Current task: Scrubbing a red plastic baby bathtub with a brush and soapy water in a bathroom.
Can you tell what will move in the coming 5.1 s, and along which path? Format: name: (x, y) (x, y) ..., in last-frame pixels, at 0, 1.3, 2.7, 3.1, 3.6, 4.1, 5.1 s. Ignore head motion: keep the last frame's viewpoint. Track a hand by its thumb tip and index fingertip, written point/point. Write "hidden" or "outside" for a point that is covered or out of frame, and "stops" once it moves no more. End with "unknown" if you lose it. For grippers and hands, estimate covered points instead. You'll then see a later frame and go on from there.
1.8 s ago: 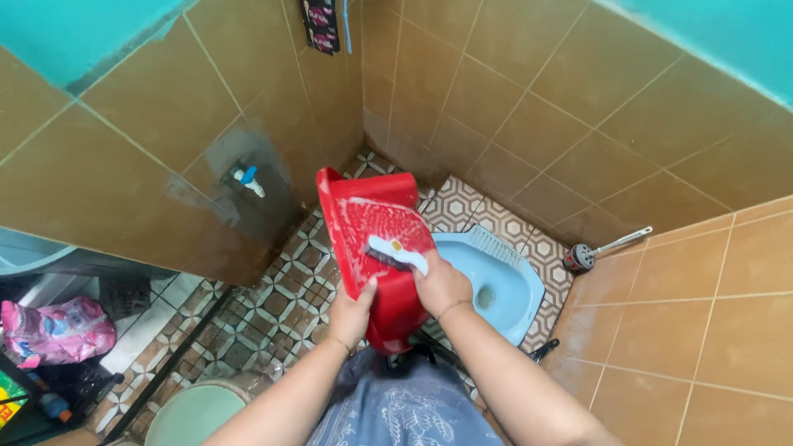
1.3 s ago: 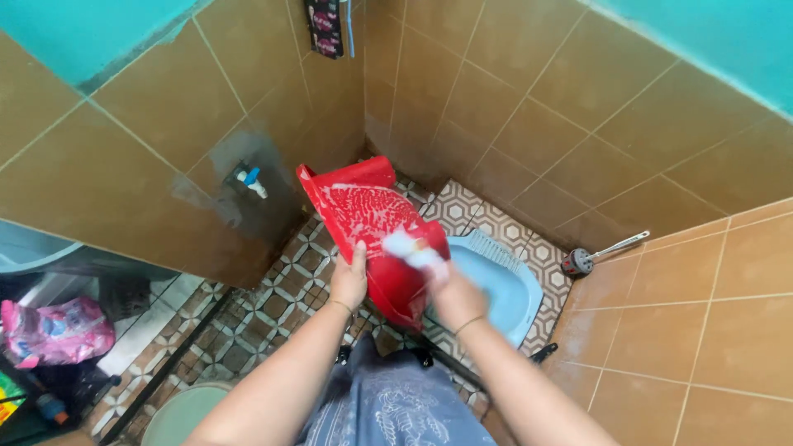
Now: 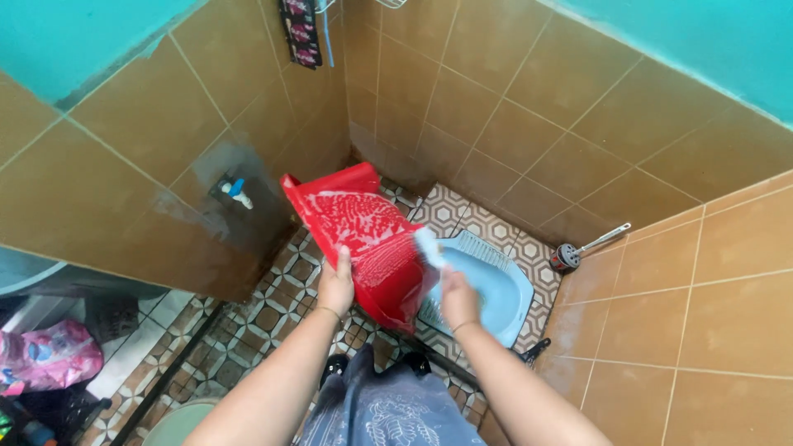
red plastic baby bathtub: (364, 243) (363, 242) (390, 261) (392, 281) (387, 280) (392, 273) (391, 263)
white scrub brush: (431, 251) (442, 246) (393, 244) (365, 228) (372, 228) (404, 195) (433, 232)
left hand: (345, 248)/(346, 244) (338, 247)/(338, 245) (366, 289)/(363, 271) (368, 303)/(366, 281) (360, 302)/(359, 281) (365, 308)/(363, 282) (358, 297)/(356, 268)
right hand: (444, 271)/(442, 280) (453, 263)/(450, 278) (414, 250)/(426, 248) (374, 240)/(395, 223) (383, 240)/(403, 232) (417, 203)/(424, 209) (445, 235)/(448, 248)

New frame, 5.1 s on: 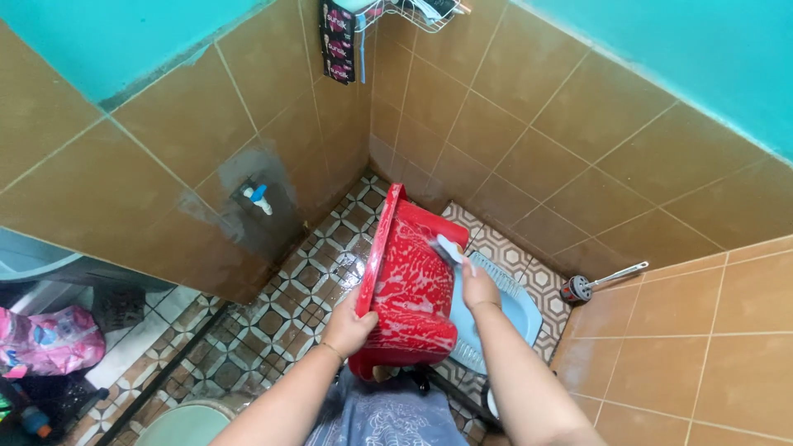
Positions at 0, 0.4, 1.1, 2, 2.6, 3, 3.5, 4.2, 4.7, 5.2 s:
red plastic baby bathtub: (410, 282) (404, 273) (393, 263) (419, 188) (405, 176) (402, 179) (393, 146) (392, 154) (382, 140) (368, 123)
white scrub brush: (452, 253) (428, 262) (425, 277) (453, 241) (531, 135) (527, 119) (439, 197) (549, 147) (518, 126) (479, 154)
left hand: (374, 313)/(374, 284) (380, 302)/(374, 285) (382, 316)/(373, 313) (376, 201)/(383, 195) (372, 194)/(371, 178) (367, 197)/(366, 182) (368, 179)/(364, 159) (352, 186)/(356, 149) (361, 207)/(362, 160) (340, 198)/(337, 144)
right hand: (465, 258)/(465, 271) (439, 272)/(446, 282) (433, 294)/(443, 298) (477, 265)/(485, 269) (527, 177)/(527, 188) (530, 158)/(528, 175) (472, 223)/(482, 223) (549, 186)/(542, 198) (536, 173)/(523, 173) (498, 198)/(494, 201)

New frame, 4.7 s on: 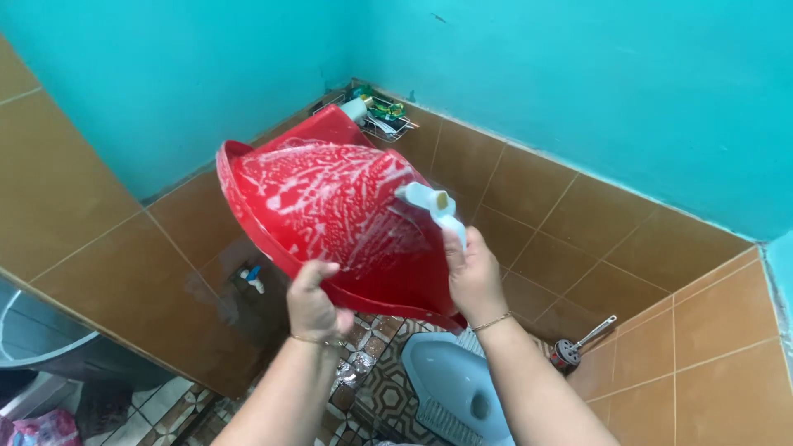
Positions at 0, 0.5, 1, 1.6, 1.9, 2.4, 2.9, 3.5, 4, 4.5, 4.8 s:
red plastic baby bathtub: (344, 221) (334, 210) (330, 202) (313, 194) (351, 183) (344, 195) (330, 201) (349, 211) (329, 232) (365, 309) (369, 328)
white scrub brush: (436, 206) (414, 227) (376, 280) (491, 265) (501, 222) (426, 229) (437, 241) (518, 296) (497, 295) outside outside
left hand: (331, 266)/(332, 235) (315, 259)/(314, 225) (312, 260)/(314, 227) (257, 275)/(241, 222) (285, 267)/(273, 214) (288, 262)/(290, 215) (275, 264)/(276, 219) (244, 255)/(241, 217) (298, 269)/(295, 259) (348, 342)/(351, 325) (358, 366)/(357, 359)
right hand: (450, 234)/(449, 238) (429, 254)/(432, 260) (391, 302)/(405, 302) (500, 287)/(502, 292) (505, 244)/(499, 242) (440, 255)/(441, 256) (447, 261)/(446, 264) (513, 284)/(508, 289) (477, 283)/(479, 278) outside outside

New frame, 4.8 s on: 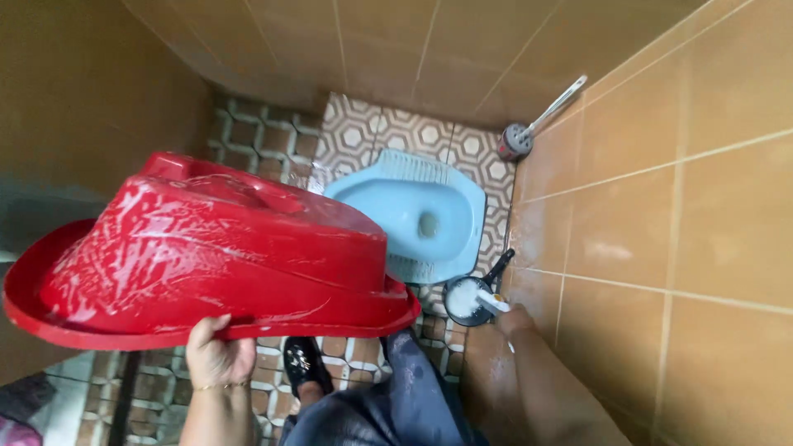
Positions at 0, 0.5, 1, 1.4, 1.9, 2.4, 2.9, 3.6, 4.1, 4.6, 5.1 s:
red plastic baby bathtub: (217, 258) (287, 264) (304, 273) (285, 296) (252, 299) (253, 308) (254, 297) (256, 296) (251, 284) (259, 281) (241, 286)
white scrub brush: (493, 305) (474, 324) (501, 314) (356, 238) (330, 277) (323, 292) (261, 316) (330, 278) (365, 297) (353, 270) (324, 319)
left hand: (221, 321)/(219, 310) (230, 304)/(218, 280) (263, 307)/(258, 307) (273, 321)/(262, 299) (249, 317)/(241, 307) (234, 326)/(227, 308) (248, 321)/(240, 299) (232, 310)/(225, 295) (236, 302)/(235, 293) (308, 318)/(301, 306) (280, 328)/(292, 312)
right hand: (499, 317)/(503, 318) (491, 331)/(505, 328) (504, 316)/(496, 326) (377, 266)/(379, 259) (349, 305)/(354, 307) (344, 317)/(344, 319) (282, 337)/(291, 322) (352, 302)/(357, 293) (375, 326)/(381, 312) (368, 297)/(370, 291) (341, 344)/(345, 347)

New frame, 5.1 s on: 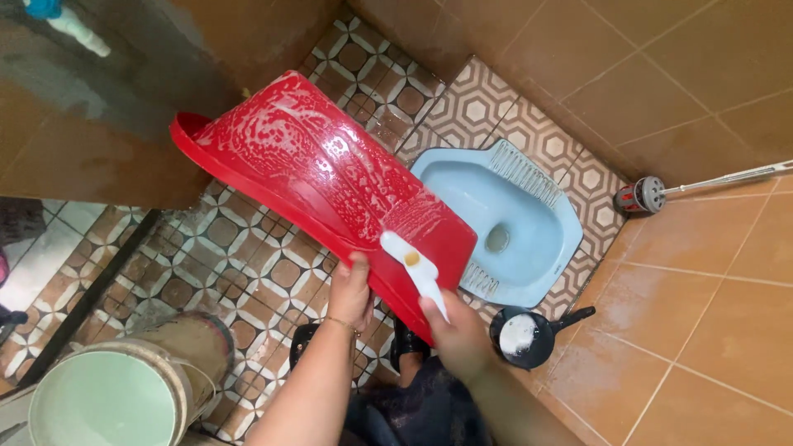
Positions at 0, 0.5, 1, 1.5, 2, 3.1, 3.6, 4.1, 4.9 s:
red plastic baby bathtub: (341, 192) (346, 203) (335, 220) (316, 252) (304, 244) (317, 231) (328, 200) (329, 160) (283, 226)
white scrub brush: (415, 266) (316, 173) (417, 308) (432, 238) (422, 232) (393, 223) (362, 269) (383, 239) (355, 224)
left hand: (362, 254)/(374, 245) (377, 273)/(381, 259) (336, 269)/(354, 258) (311, 304)/(292, 293) (266, 292)/(258, 298) (302, 263)/(277, 277) (318, 228)/(311, 227) (311, 250)/(350, 228) (284, 294)/(283, 270)
right hand: (426, 300)/(422, 306) (338, 197)/(347, 195) (439, 334)/(440, 330) (446, 257)/(452, 265) (431, 243)/(430, 264) (411, 241)/(410, 259) (374, 301)/(399, 303) (388, 268)/(394, 265) (374, 256)/(386, 253)

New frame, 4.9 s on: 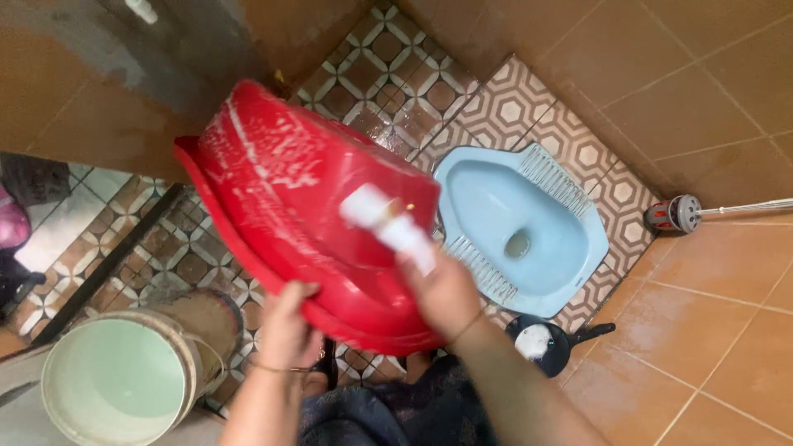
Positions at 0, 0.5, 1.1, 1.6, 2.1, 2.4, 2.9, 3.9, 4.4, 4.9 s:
red plastic baby bathtub: (316, 217) (292, 298) (290, 305) (299, 303) (376, 222) (387, 250) (469, 310) (406, 266) (409, 297) (411, 305)
white scrub brush: (389, 223) (339, 290) (308, 265) (534, 351) (528, 382) (548, 385) (508, 294) (507, 153) (481, 187) (450, 163)
left hand: (312, 287)/(312, 262) (231, 323)/(250, 303) (249, 320)/(264, 304) (242, 344)/(263, 322) (295, 313)/(299, 283) (278, 308)/(284, 266) (431, 236)/(454, 247) (349, 227)/(344, 229) (344, 266)/(334, 259) (347, 255)/(348, 258)
right hand: (405, 258)/(416, 255) (354, 306)/(366, 308) (320, 286)/(335, 285) (526, 367)/(533, 375) (514, 395)/(519, 400) (544, 404)/(536, 408) (538, 337)/(548, 302) (529, 165)/(554, 178) (511, 211)/(523, 201) (471, 186)/(475, 189)

